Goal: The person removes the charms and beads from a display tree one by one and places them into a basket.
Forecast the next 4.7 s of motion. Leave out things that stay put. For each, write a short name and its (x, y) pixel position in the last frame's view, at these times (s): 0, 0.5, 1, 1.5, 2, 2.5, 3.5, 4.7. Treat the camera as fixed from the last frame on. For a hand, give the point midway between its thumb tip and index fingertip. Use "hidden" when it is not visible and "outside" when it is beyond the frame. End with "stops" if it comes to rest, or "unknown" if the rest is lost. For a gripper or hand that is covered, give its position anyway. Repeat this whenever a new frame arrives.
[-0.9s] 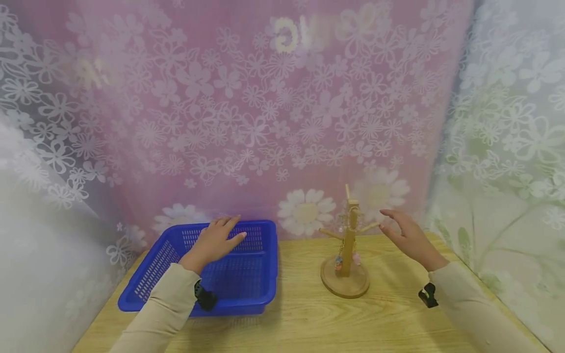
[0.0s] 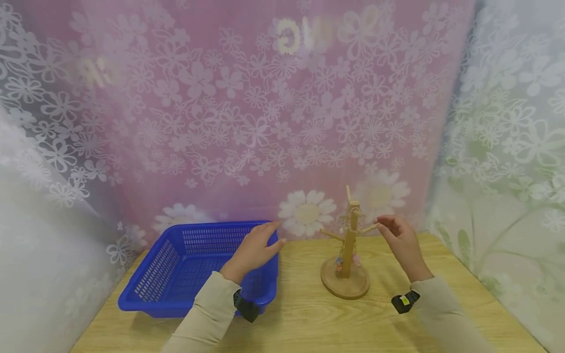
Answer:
left hand: (289, 230) (312, 235) (328, 239) (334, 252) (334, 258) (344, 260) (348, 266) (343, 263)

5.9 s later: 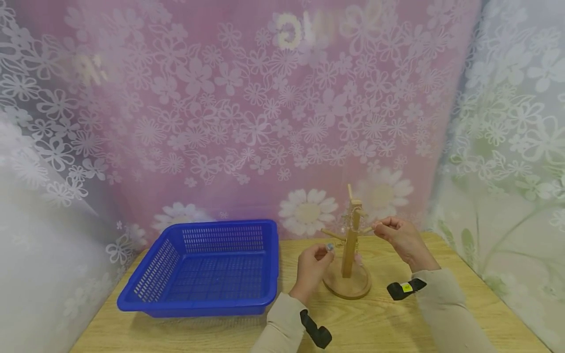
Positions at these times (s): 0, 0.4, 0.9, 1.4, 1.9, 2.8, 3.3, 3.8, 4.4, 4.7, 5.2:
blue and orange figure keychain: (330, 249) (328, 244) (324, 238) (319, 234) (313, 229) (291, 227) (270, 230) (249, 234) (236, 230) (233, 232) (229, 239)
left hand: (340, 249) (338, 245) (334, 241) (328, 237) (322, 232) (299, 227) (278, 233) (257, 236) (244, 231) (240, 231) (237, 241)

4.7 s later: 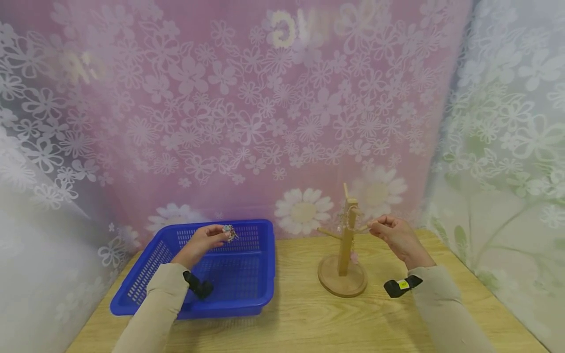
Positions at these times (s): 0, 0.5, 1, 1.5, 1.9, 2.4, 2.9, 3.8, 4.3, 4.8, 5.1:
blue and orange figure keychain: (229, 232) (225, 240) (229, 251) (228, 254) (236, 273) stops
left hand: (236, 231) (233, 241) (235, 251) (234, 254) (234, 251) (238, 240) (253, 233) (287, 233) (302, 232) (323, 229) (334, 229)

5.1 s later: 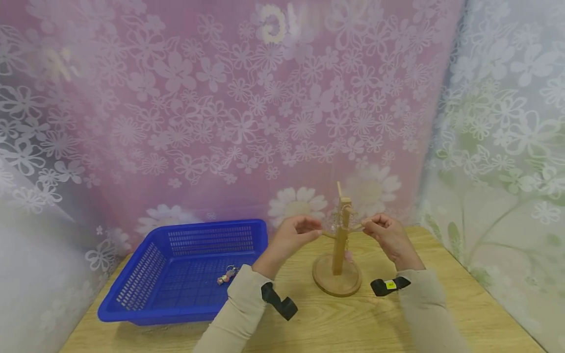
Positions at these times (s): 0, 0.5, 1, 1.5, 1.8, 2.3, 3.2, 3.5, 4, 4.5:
left hand: (327, 229) (337, 224) (342, 221) (347, 220) (349, 219) (349, 219) (350, 212) (353, 210) (357, 208) (358, 210)

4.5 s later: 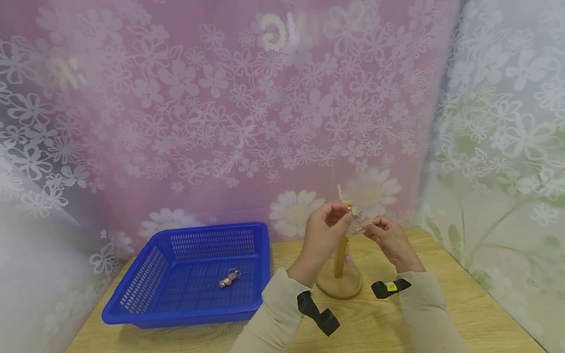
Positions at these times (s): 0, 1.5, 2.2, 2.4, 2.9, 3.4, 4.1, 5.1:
pale pink bead bracelet: (353, 219) (297, 226) (266, 237) (260, 236) (250, 245) (237, 255) (226, 255) (223, 260)
left hand: (358, 212) (301, 221) (270, 229) (264, 229) (254, 237) (243, 246) (232, 246) (229, 252)
right hand: (370, 226) (370, 227) (369, 232) (369, 235) (361, 243) (368, 232) (357, 198) (352, 199)

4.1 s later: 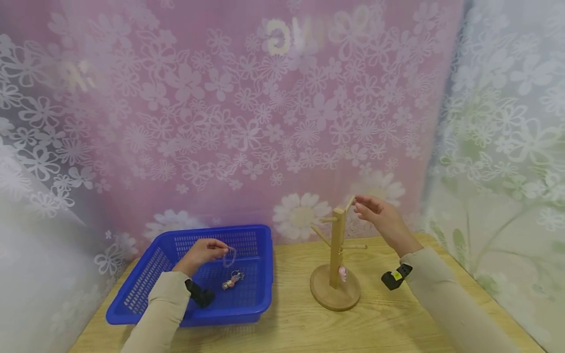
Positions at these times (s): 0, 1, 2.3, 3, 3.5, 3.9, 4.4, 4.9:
pale pink bead bracelet: (230, 257) (226, 262) (228, 272) stops
left hand: (235, 248) (232, 254) (243, 245) (266, 245) (283, 252) (301, 257) (322, 269) (331, 272)

